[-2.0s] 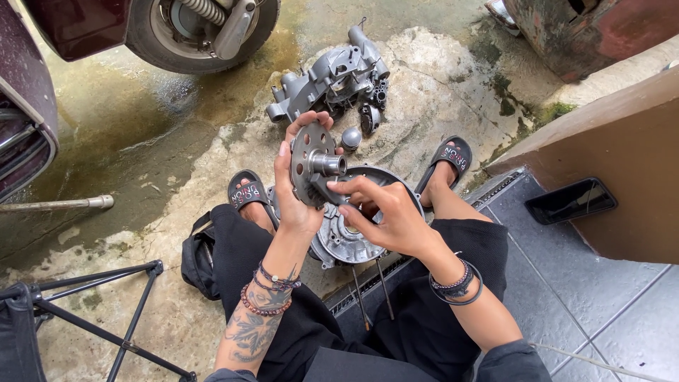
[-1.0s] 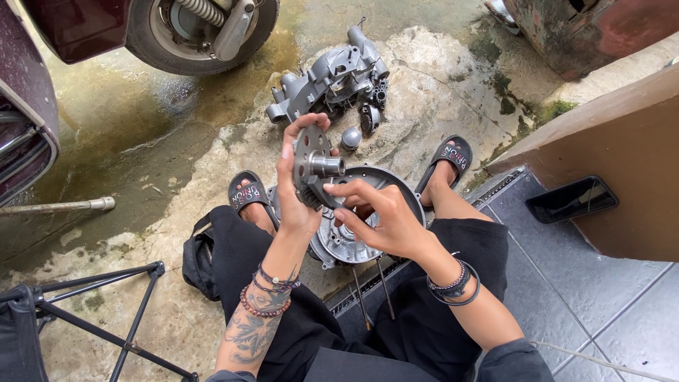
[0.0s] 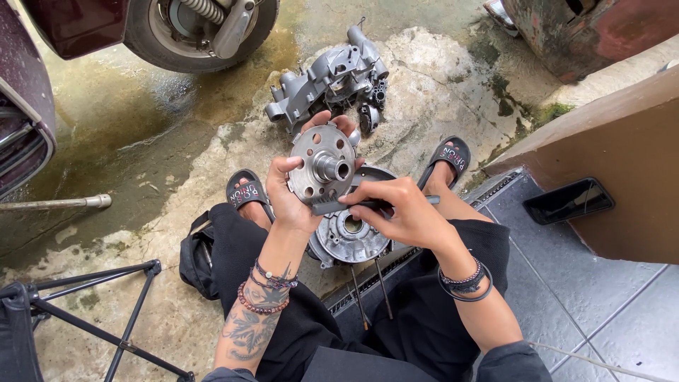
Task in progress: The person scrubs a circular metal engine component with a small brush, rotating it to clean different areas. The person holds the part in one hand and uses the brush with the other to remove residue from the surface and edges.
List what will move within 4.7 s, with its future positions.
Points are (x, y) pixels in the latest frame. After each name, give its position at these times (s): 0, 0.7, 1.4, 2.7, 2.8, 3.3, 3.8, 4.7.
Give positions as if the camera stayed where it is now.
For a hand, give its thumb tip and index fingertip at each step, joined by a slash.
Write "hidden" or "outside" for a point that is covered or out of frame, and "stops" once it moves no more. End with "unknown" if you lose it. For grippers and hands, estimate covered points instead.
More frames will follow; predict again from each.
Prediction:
small black brush: (371, 203) (379, 197) (379, 191) (368, 205) (374, 198) (381, 184) stops
left hand: (296, 161)/(326, 114) (292, 161)/(319, 113) (302, 161)/(330, 118) (282, 160)/(323, 120) (286, 162)/(326, 119) (318, 184)/(348, 124) (318, 183)/(348, 127) (314, 178)/(340, 124)
right hand: (349, 207)/(344, 203) (355, 202)/(349, 200) (356, 193)/(350, 191) (344, 209)/(338, 207) (350, 203)/(344, 199) (368, 188)/(367, 190) (372, 186)/(371, 189) (367, 193)/(366, 192)

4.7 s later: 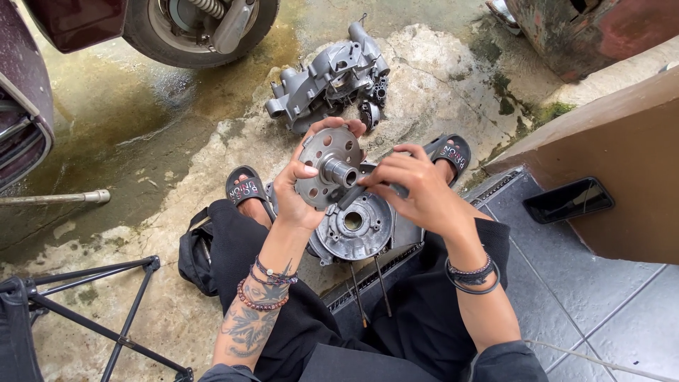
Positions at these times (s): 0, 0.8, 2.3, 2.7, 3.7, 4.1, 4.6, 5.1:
perforated metal disc with shaft: (328, 168) (330, 166) (331, 169) (332, 170) (335, 170) (337, 170) (342, 164) (346, 171)
small black brush: (384, 178) (380, 185) (374, 176) (376, 177) (387, 168) (398, 168) (405, 147) (401, 158)
left hand: (315, 174)/(341, 120) (315, 175)/(336, 121) (318, 197)/(341, 129) (318, 202)/(345, 134) (319, 198)/(348, 120) (322, 198)/(350, 118) (333, 199)/(361, 119) (333, 201)/(362, 123)
right hand: (368, 190)/(367, 189) (359, 193)/(360, 193) (369, 182)/(371, 172) (371, 180)/(375, 171) (377, 168)/(377, 157) (373, 163)/(372, 151) (386, 149)/(389, 137) (374, 160)/(380, 152)

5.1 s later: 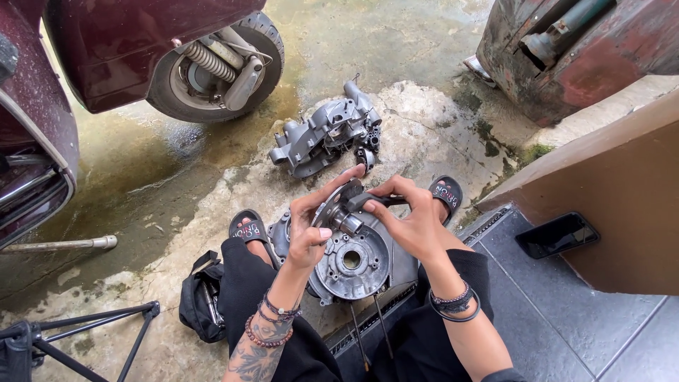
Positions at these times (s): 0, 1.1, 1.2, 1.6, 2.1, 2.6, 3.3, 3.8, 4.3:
perforated metal disc with shaft: (337, 212) (348, 194) (345, 193) (339, 192) (341, 192) (346, 195) stops
small black brush: (388, 201) (411, 179) (414, 176) (403, 185) (394, 192) (388, 197) (401, 191) (392, 194) (393, 196)
left hand: (327, 239)/(350, 172) (371, 212)/(350, 199) (370, 211)/(347, 200) (355, 202)/(336, 181) (364, 208)/(335, 173) (366, 212)/(344, 181) (364, 210)/(342, 175) (360, 209)/(336, 184) (361, 211)/(336, 188)
right hand: (364, 203)/(369, 195) (380, 187)/(393, 170) (403, 179)/(403, 167) (402, 178)/(388, 187) (381, 185)/(382, 189) (377, 190)/(378, 190) (389, 181)/(389, 183) (377, 190)/(379, 189) (378, 190)/(379, 190)

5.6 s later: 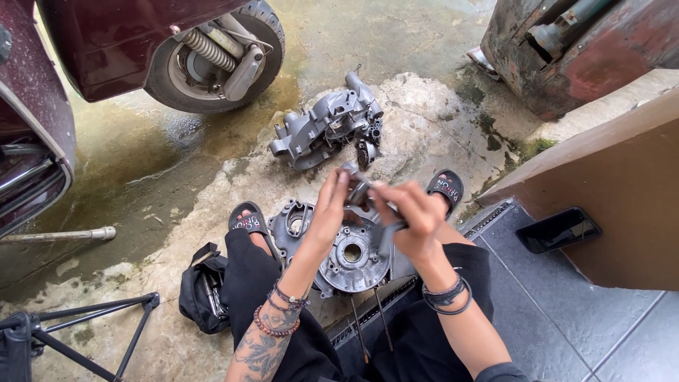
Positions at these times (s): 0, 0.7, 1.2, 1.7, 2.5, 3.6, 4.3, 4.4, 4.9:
perforated metal disc with shaft: (354, 188) (325, 206) (331, 207) (326, 213) (329, 213) (342, 223) stops
small black brush: (389, 228) (379, 204) (391, 189) (398, 186) (388, 196) (401, 192) (414, 184) (401, 196) (385, 206)
left hand: (339, 174)/(352, 177) (327, 181)/(324, 197) (328, 175)/(331, 199) (329, 186)/(328, 201) (329, 190)/(330, 201) (341, 199)/(344, 208) stops
right hand: (375, 190)/(373, 189) (355, 206)/(359, 198) (357, 202)/(373, 187) (358, 201)/(380, 185) (347, 220)/(369, 196) (357, 223)/(379, 193) (371, 207)/(396, 184) (353, 226)/(377, 197) (338, 246)/(361, 211)

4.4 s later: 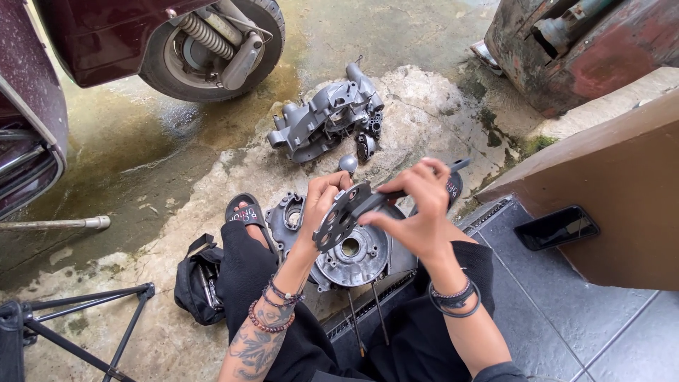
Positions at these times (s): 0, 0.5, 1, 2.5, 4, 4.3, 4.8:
small black brush: (403, 191) (387, 201) (374, 215) (374, 213) (374, 211) (377, 210) (378, 206)
right hand: (353, 221)/(379, 191) (338, 240)/(363, 206) (322, 266)/(344, 230) (326, 260)/(347, 226) (325, 262)/(345, 230) (327, 259)/(349, 226) (330, 254)/(352, 220)

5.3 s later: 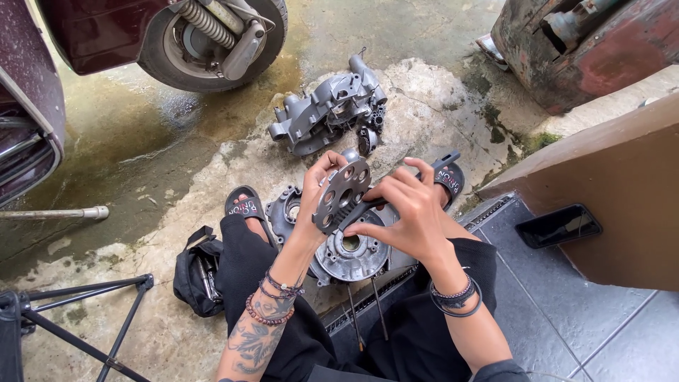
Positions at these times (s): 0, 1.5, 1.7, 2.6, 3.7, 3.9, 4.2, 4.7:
perforated metal disc with shaft: (342, 195) (340, 199) (341, 199) (346, 204) (338, 202) (338, 205) stops
small black brush: (392, 194) (392, 194) (383, 202) (389, 199) (391, 195) (408, 187) (402, 190) (413, 184)
left hand: (348, 170)/(346, 173) (343, 177)/(349, 180) (342, 178)/(349, 180) (347, 180)/(357, 180) (339, 182)/(350, 182) (342, 184)/(352, 183) (340, 180)/(363, 164) (341, 187)/(364, 174)
right hand: (341, 230)/(365, 202) (341, 235)/(365, 202) (330, 252)/(352, 219) (334, 245)/(361, 216) (342, 235)/(365, 205) (352, 223)/(378, 194) (351, 224)/(376, 195) (362, 206)/(390, 184)

